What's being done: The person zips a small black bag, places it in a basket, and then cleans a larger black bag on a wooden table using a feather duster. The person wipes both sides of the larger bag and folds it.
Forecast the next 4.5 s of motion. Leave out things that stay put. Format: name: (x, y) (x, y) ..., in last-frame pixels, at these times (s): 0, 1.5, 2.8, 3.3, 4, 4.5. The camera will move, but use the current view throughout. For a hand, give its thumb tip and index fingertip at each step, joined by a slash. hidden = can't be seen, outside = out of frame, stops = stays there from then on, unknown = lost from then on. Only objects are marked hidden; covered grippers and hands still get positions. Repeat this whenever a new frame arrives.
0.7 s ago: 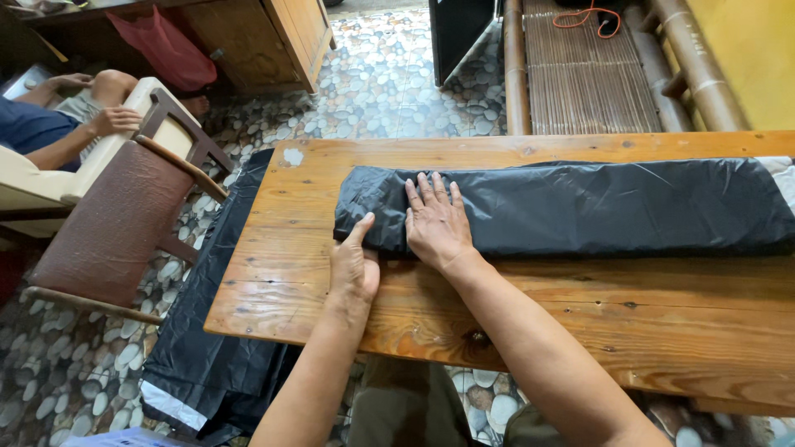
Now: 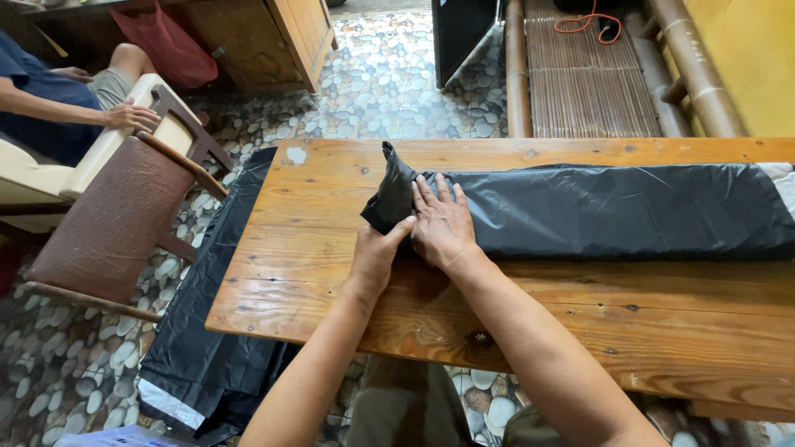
large black bag with a white stripe: (581, 212) (598, 212) stops
left hand: (417, 210)/(405, 198) (434, 236)/(438, 192) (465, 211)/(452, 174) (444, 195)/(456, 166) (441, 204)/(419, 193) (469, 200)/(443, 187)
right hand: (414, 220)/(414, 186) (441, 165)/(448, 160) (456, 158)/(449, 139) (439, 166)/(436, 152) (449, 170)/(447, 151) (470, 164)/(460, 139)

